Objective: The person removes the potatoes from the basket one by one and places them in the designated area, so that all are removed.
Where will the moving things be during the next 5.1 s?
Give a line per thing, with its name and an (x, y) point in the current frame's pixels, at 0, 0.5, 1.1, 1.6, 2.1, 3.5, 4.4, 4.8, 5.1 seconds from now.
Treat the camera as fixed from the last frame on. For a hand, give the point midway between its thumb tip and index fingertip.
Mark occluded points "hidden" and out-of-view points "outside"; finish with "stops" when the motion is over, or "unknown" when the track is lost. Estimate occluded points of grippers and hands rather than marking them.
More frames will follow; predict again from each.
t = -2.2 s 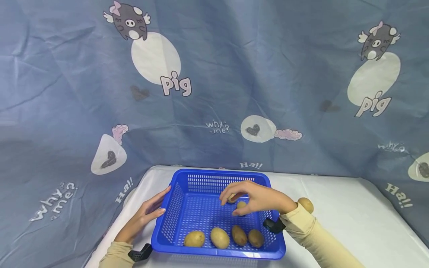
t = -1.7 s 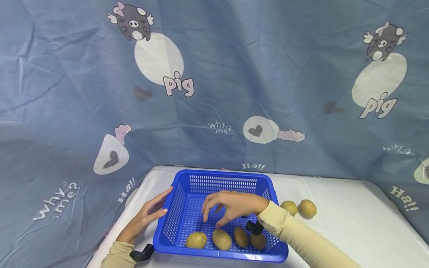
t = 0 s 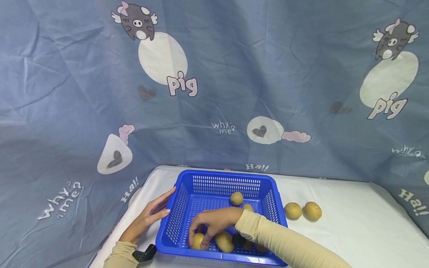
yellow oval potato: (198, 241) (202, 235) (210, 209) (223, 194) (230, 190) (267, 188) (295, 193) (308, 198) (317, 202)
right hand: (193, 248) (196, 240) (204, 213) (217, 196) (225, 192) (264, 191) (292, 197) (304, 200) (312, 202)

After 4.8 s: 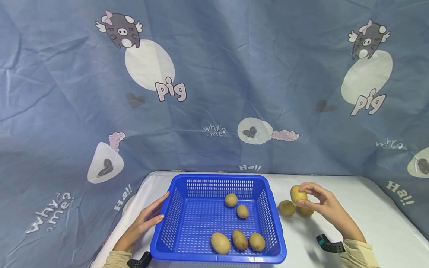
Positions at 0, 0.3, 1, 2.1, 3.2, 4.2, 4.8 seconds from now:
yellow oval potato: (299, 195) (308, 198) (321, 201) (327, 208) stops
right hand: (295, 197) (304, 199) (316, 200) (321, 205) (320, 204) (316, 191) (283, 197)

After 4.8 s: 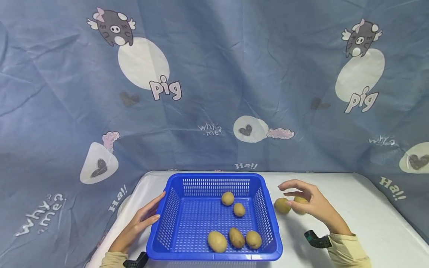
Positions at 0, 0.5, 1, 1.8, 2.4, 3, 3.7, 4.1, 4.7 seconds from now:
right hand: (279, 195) (253, 200) (228, 212) (210, 236) (210, 244) (208, 247) (207, 247) (207, 247) (204, 241)

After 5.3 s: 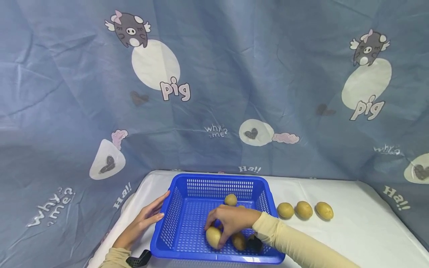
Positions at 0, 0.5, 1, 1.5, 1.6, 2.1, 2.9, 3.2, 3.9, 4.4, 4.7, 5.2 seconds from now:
large pale potato: (214, 237) (221, 215) (232, 203) (241, 199) (244, 199) (258, 200) (283, 207) (287, 216) (290, 228) (292, 233) stops
right hand: (207, 239) (214, 214) (226, 201) (236, 197) (239, 196) (253, 198) (278, 206) (283, 213) (286, 226) (287, 231) stops

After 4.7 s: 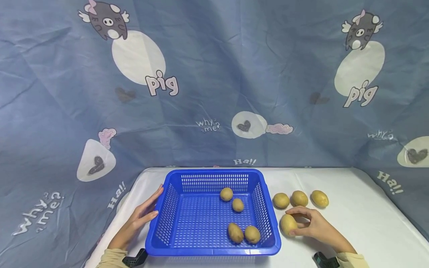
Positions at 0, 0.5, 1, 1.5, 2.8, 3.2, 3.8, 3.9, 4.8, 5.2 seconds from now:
right hand: (284, 222) (284, 222) (284, 222) (284, 222) (290, 215) (289, 207) (270, 195) (266, 194) (238, 203) (235, 202)

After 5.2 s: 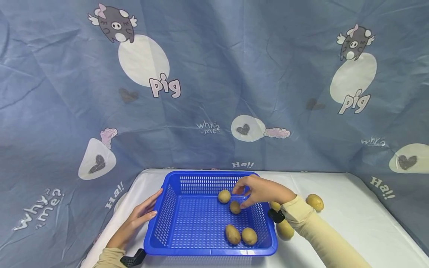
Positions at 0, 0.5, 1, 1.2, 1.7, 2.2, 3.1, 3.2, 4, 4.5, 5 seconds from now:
small round potato: (235, 208) (235, 207) (235, 208) (235, 208) (236, 210) (234, 211) (231, 201) (231, 199) (251, 194) (267, 200) (280, 207)
right hand: (233, 203) (227, 206) (228, 208) (228, 208) (228, 211) (226, 212) (223, 201) (224, 200) (246, 195) (263, 199) (276, 205)

